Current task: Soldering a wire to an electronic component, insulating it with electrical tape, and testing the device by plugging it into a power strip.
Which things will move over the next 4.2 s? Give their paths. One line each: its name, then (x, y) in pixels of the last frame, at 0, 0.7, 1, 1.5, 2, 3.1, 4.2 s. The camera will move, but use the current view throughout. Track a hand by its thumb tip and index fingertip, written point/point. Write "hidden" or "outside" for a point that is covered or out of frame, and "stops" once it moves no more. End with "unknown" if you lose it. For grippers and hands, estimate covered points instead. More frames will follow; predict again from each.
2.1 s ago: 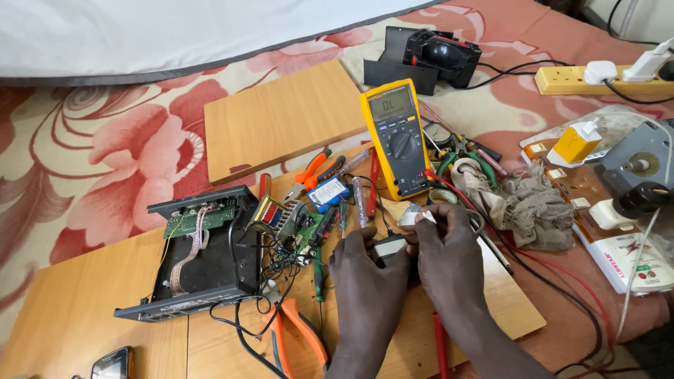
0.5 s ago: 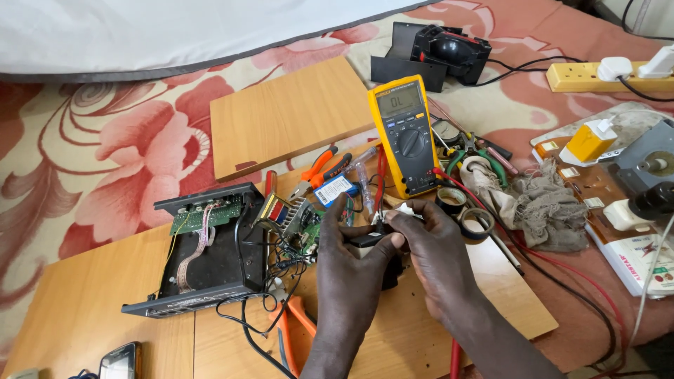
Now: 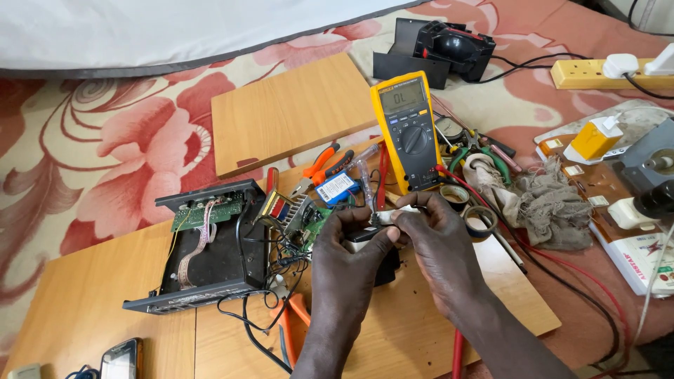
black power adapter with white band: (375, 248) (374, 244) (374, 243) (371, 237) (386, 245) (389, 262) (391, 249)
left hand: (396, 229)/(372, 214) (396, 228)/(373, 216) (393, 224)/(380, 220) (392, 224)/(383, 222) (375, 226)/(383, 228) (380, 220)/(378, 230) (369, 215)/(382, 219)
right hand: (397, 215)/(398, 206) (394, 214)/(398, 207) (397, 214)/(401, 206) (399, 216)/(404, 206) (393, 215)/(399, 203) (388, 216)/(397, 203) (423, 215)/(389, 206)

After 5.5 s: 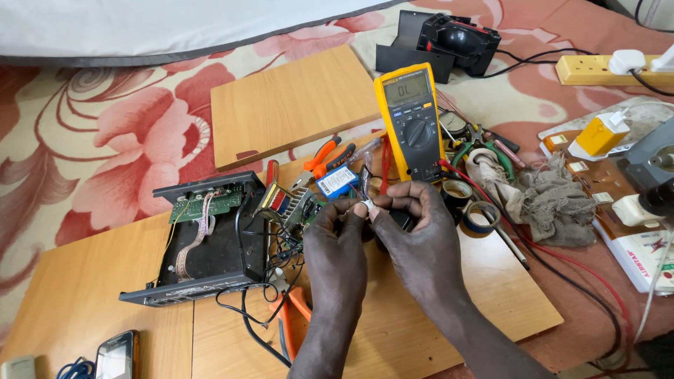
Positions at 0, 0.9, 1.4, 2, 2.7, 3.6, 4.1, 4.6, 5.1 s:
black power adapter with white band: (381, 236) (383, 238) (387, 235) (383, 240) (382, 239) (385, 221) (378, 232) stops
white tape strip: (370, 205) (379, 198) (373, 192) (379, 191) (372, 196) stops
left hand: (362, 204)/(373, 208) (361, 205)/(374, 210) (370, 202)/(376, 204) (362, 202)/(373, 201) (358, 201)/(363, 196) (363, 187)/(371, 190) (366, 191)/(372, 189) (365, 194)/(345, 193) (361, 192)/(366, 192)
right hand: (372, 212)/(390, 192) (377, 212)/(398, 205) (391, 205)/(400, 195) (389, 188)/(388, 185) (368, 202)/(366, 190) (367, 212)/(373, 173) (369, 204)/(377, 184) (371, 204)/(380, 184) (375, 202)/(385, 190)

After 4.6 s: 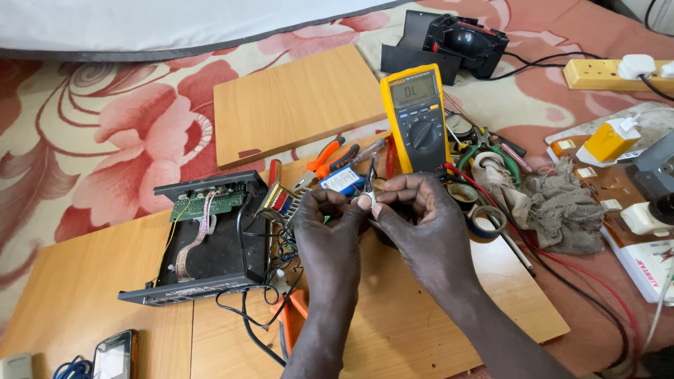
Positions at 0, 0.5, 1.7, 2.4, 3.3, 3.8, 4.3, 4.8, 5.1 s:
left hand: (368, 195)/(348, 193) (365, 193)/(370, 193) (372, 193)/(375, 193) (367, 200)/(374, 192) (386, 195)/(381, 191) (379, 193)/(371, 191) (375, 194)/(378, 193) (368, 191)/(375, 190) (379, 193)/(374, 196)
right hand: (375, 206)/(384, 185) (379, 204)/(390, 191) (398, 193)/(412, 186) (400, 207)/(402, 193) (384, 191)/(378, 186) (389, 190)/(383, 186) (387, 190)/(393, 187) (387, 192)/(382, 186) (392, 191)/(384, 185)

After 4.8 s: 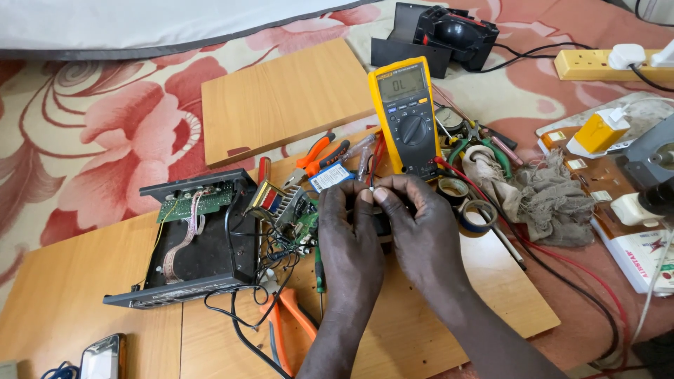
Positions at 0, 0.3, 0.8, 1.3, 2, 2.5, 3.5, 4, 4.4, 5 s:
blue electrical tape roll: (477, 216) (477, 216) (477, 216) (477, 216) (477, 216) (477, 216) (484, 212) (448, 184) (415, 188) (412, 187)
left hand: (357, 189)/(365, 188) (368, 191)/(364, 194) (367, 192)/(371, 191) (376, 197)/(377, 195) (377, 198)/(378, 186) (375, 196)/(378, 189) (349, 187)/(358, 177) (396, 195)/(394, 184) (424, 211)/(405, 198) (413, 214)/(408, 197)
right hand: (377, 190)/(372, 184) (382, 188)/(374, 182) (375, 187)/(371, 181) (372, 182)/(374, 183) (384, 180)/(381, 181) (405, 180)/(398, 166) (470, 216)/(476, 193) (482, 182)/(477, 170) (432, 194)/(428, 168) (456, 178)/(441, 161)

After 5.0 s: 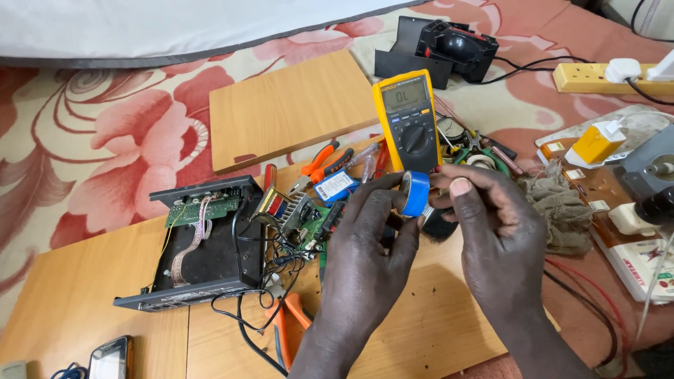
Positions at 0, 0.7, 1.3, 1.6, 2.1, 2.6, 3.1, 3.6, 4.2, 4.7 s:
blue electrical tape roll: (415, 194) (443, 185) (429, 201) (417, 202) (413, 203) (393, 219) (350, 215) (347, 231) (322, 221) (308, 221)
left hand: (415, 220)/(411, 204) (416, 222)/(409, 204) (422, 230)/(427, 202) (407, 218)/(407, 208) (400, 215)/(404, 204) (376, 200)/(388, 187) (340, 193)/(359, 188) (345, 197)/(360, 208) (326, 189)/(325, 218) (314, 188)/(316, 208)
right hand: (456, 185)/(442, 169) (448, 192)/(455, 166) (459, 192)/(450, 179) (440, 204)/(440, 195) (435, 202)/(446, 184) (418, 218)/(428, 201) (380, 223)/(381, 195) (379, 220)/(387, 213) (365, 230)/(358, 214) (341, 247)/(343, 248)

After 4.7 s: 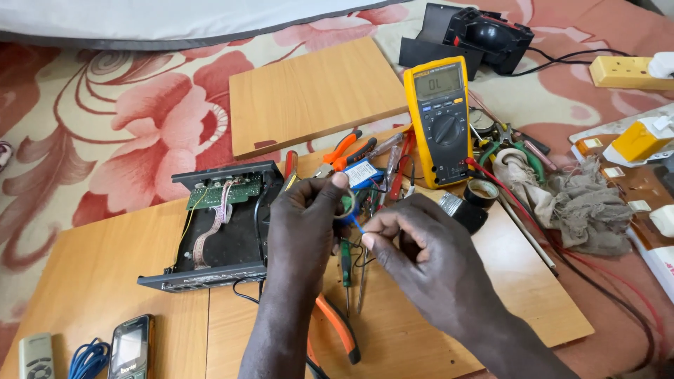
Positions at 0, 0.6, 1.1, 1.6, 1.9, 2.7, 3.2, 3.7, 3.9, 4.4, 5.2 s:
black power adapter with white band: (412, 233) (412, 233) (412, 233) (412, 233) (412, 233) (412, 233) (412, 233) (417, 216) (411, 214) (403, 228) (407, 231)
blue electrical tape roll: (343, 206) (346, 190) (359, 196) (367, 195) (371, 192) (380, 191) (500, 185) (445, 209) (440, 211) (434, 214) (433, 217)
left hand: (344, 174)/(345, 195) (339, 159)/(335, 179) (344, 166)/(343, 188) (350, 168)/(360, 184) (356, 166)/(367, 182) (362, 164)/(367, 179) (431, 229)/(395, 194) (437, 232)/(410, 195) (427, 233)/(407, 185) (412, 241)/(400, 197) (407, 240)/(409, 198)
right hand: (372, 235)/(374, 237) (408, 204)/(423, 168) (380, 213)/(379, 192) (391, 212)/(387, 207) (391, 211)/(391, 206) (415, 179)/(425, 171) (470, 186)/(506, 170) (460, 183)/(465, 175) (446, 190)/(448, 178) (422, 200)/(431, 191) (418, 200)/(433, 195)

